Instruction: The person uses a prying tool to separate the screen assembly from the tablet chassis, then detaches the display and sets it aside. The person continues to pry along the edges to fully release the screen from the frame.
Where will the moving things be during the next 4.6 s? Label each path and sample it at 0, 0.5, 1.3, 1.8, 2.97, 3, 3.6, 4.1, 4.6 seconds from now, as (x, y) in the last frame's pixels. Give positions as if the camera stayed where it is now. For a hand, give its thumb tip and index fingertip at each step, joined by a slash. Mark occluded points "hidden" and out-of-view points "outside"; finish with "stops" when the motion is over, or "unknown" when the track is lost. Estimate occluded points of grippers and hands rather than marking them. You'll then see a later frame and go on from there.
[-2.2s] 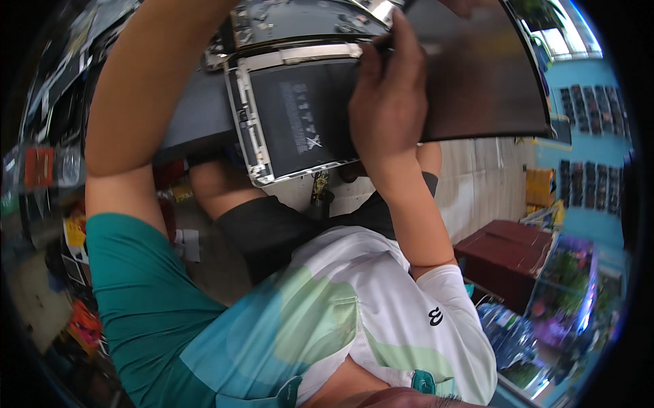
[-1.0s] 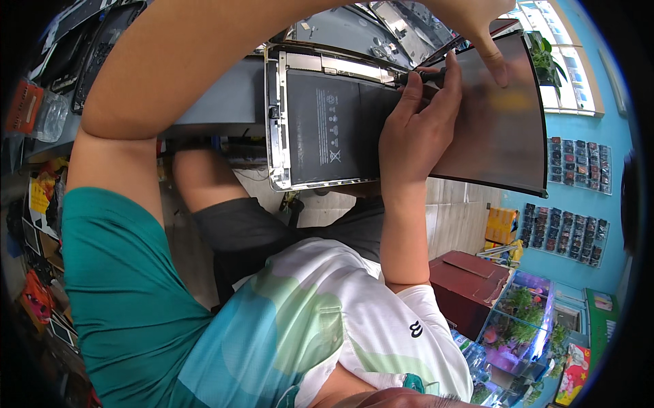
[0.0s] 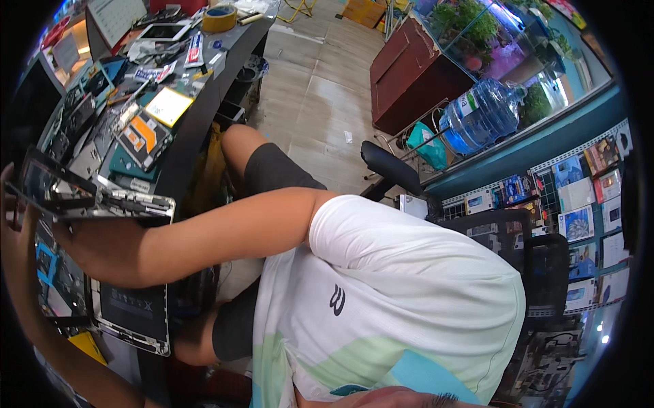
tablet display assembly: (67, 196) (63, 206) (65, 207) (63, 210) (65, 210) (65, 209) (106, 156) (97, 166) (92, 172)
dark precision screwdriver: hidden hidden hidden hidden hidden hidden (121, 252) (148, 264) (123, 231)
right hand: (89, 248)/(66, 214) (94, 262)/(63, 225) (87, 256)/(65, 227) (87, 257)/(69, 234) (95, 267)/(70, 236) (95, 266)/(69, 236) (122, 257)/(92, 238) (152, 268)/(127, 259) (124, 235)/(108, 231)

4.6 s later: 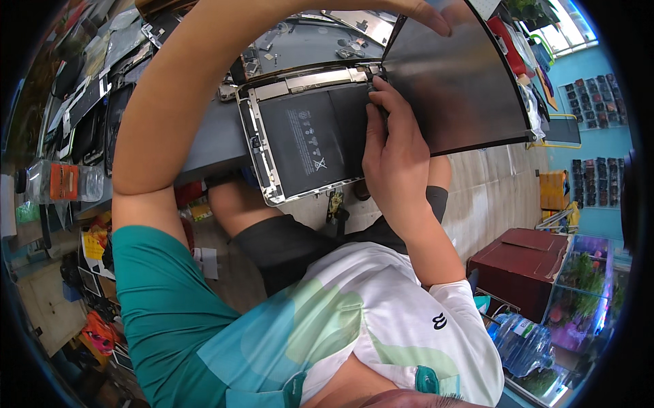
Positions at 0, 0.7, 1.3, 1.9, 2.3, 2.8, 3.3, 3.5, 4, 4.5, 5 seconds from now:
tablet display assembly: (458, 80) (463, 90) (368, 38) (350, 24) (342, 20) (477, 85) (465, 74) stops
dark precision screwdriver: (382, 110) (370, 111) hidden hidden hidden (386, 52) (391, 55) (393, 58) (394, 58) (385, 66) (376, 73)
left hand: (438, 32)/outside (433, 28)/outside outside outside outside (442, 27)/outside (434, 25)/outside (444, 31)/outside (442, 33)/outside (442, 29)/outside (437, 28)/outside
right hand: (373, 110)/(378, 94) (374, 115)/(378, 98) (341, 123)/(352, 97) (327, 91)/(345, 61) (328, 73)/(348, 34) (369, 56)/(387, 32) (371, 60)/(394, 37) (373, 62)/(396, 38) (373, 63)/(396, 39) (363, 61)/(383, 41) (364, 74)/(377, 51)

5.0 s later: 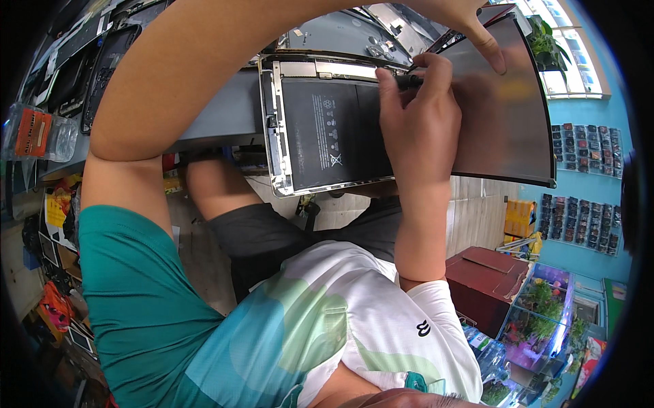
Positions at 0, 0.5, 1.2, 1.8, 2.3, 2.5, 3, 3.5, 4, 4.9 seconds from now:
tablet display assembly: (495, 108) (494, 106) (475, 122) (437, 61) (433, 61) (432, 59) (432, 61) (435, 62) (468, 119) (492, 108)
dark precision screwdriver: (409, 81) (418, 92) (473, 235) (448, 126) (450, 131) (444, 131) (467, 157) (490, 186) (513, 222) (425, 70)
left hand: (485, 61)/outside (497, 66)/outside (475, 48)/outside (442, 20)/outside (451, 38)/outside (451, 38)/outside (433, 13)/outside (451, 40)/outside (472, 55)/outside (490, 63)/outside
right hand: (396, 78)/(417, 60) (401, 90)/(424, 69) (449, 221)/(491, 233) (438, 122)/(453, 122) (442, 130)/(454, 132) (439, 133)/(447, 127) (429, 137)/(428, 122) (435, 133)/(431, 114) (497, 216)/(518, 207) (405, 62)/(425, 49)

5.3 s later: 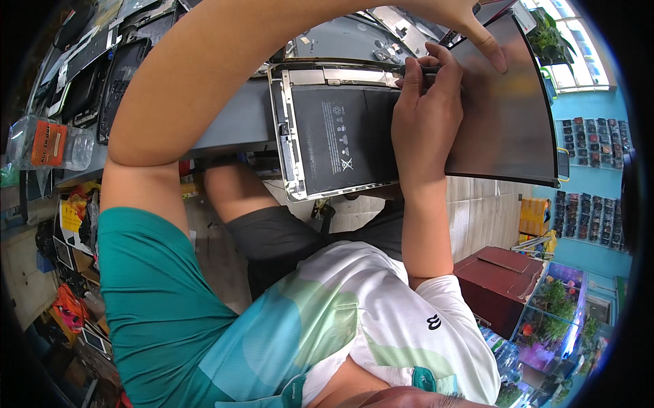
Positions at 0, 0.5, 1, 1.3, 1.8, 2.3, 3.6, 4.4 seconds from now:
dark precision screwdriver: (429, 69) (428, 70) (419, 67) (411, 67) (414, 63) (418, 61) (415, 64) (415, 68)
left hand: (483, 53)/outside (490, 57)/outside (484, 62)/outside (484, 71)/outside (481, 68)/outside (484, 77)/outside stops

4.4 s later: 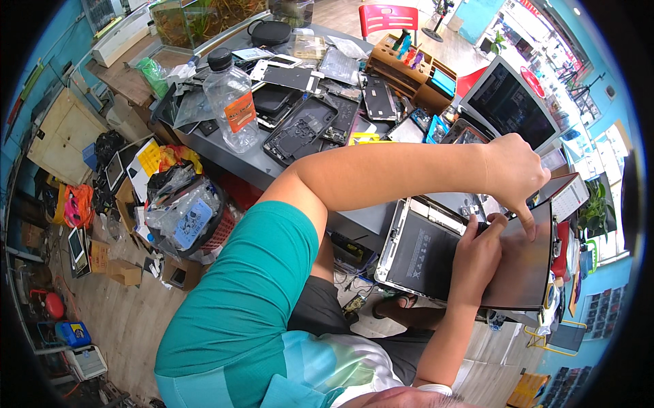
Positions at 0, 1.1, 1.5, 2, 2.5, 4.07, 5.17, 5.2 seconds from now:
tablet display assembly: (521, 259) (520, 259) (520, 260) (521, 260) (521, 261) (513, 265) (496, 232) (496, 232)
dark precision screwdriver: (482, 226) (478, 228) (480, 228) (478, 230) (477, 236) (499, 333) (487, 277) (487, 276)
left hand: (521, 245)/(521, 177) (521, 245)/(520, 175) (521, 245)/(519, 176) (521, 245)/(520, 176) (521, 243)/(521, 174) (525, 232)/(531, 167) (507, 214)/(528, 166) (508, 214)/(528, 167)
right hand: (475, 221)/(491, 215) (474, 222)/(486, 219) (474, 222)/(488, 219) (473, 227)/(485, 222) (471, 232)/(483, 227) (489, 325)/(505, 334) (477, 286)/(490, 282) (477, 287)/(490, 283)

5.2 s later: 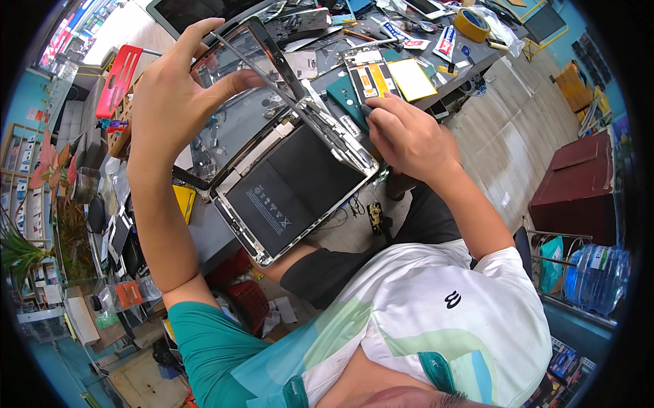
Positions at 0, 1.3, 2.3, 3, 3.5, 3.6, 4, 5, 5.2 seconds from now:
tablet display assembly: (284, 97) (306, 98) (325, 91) (330, 91) (335, 89) (325, 90) (322, 91) (330, 86) (330, 83)
dark precision screwdriver: (366, 109) hidden hidden (465, 104) (436, 214) (405, 218) (334, 208) (295, 113) (291, 119)
left hand: (258, 81)/(219, 27) (268, 76)/(223, 25) (298, 77)/(230, 48) (300, 76)/(231, 46) (306, 76)/(239, 41) (298, 77)/(231, 43) (275, 67)/(211, 35) (281, 63)/(229, 44) (281, 60)/(230, 41)
right hand: (375, 126)/(373, 111) (387, 120)/(369, 97) (391, 109)/(380, 90) (459, 84)/(443, 67) (422, 229)/(399, 198) (389, 240)/(361, 198) (310, 207)/(290, 175) (296, 119)/(306, 116) (296, 124)/(304, 121)

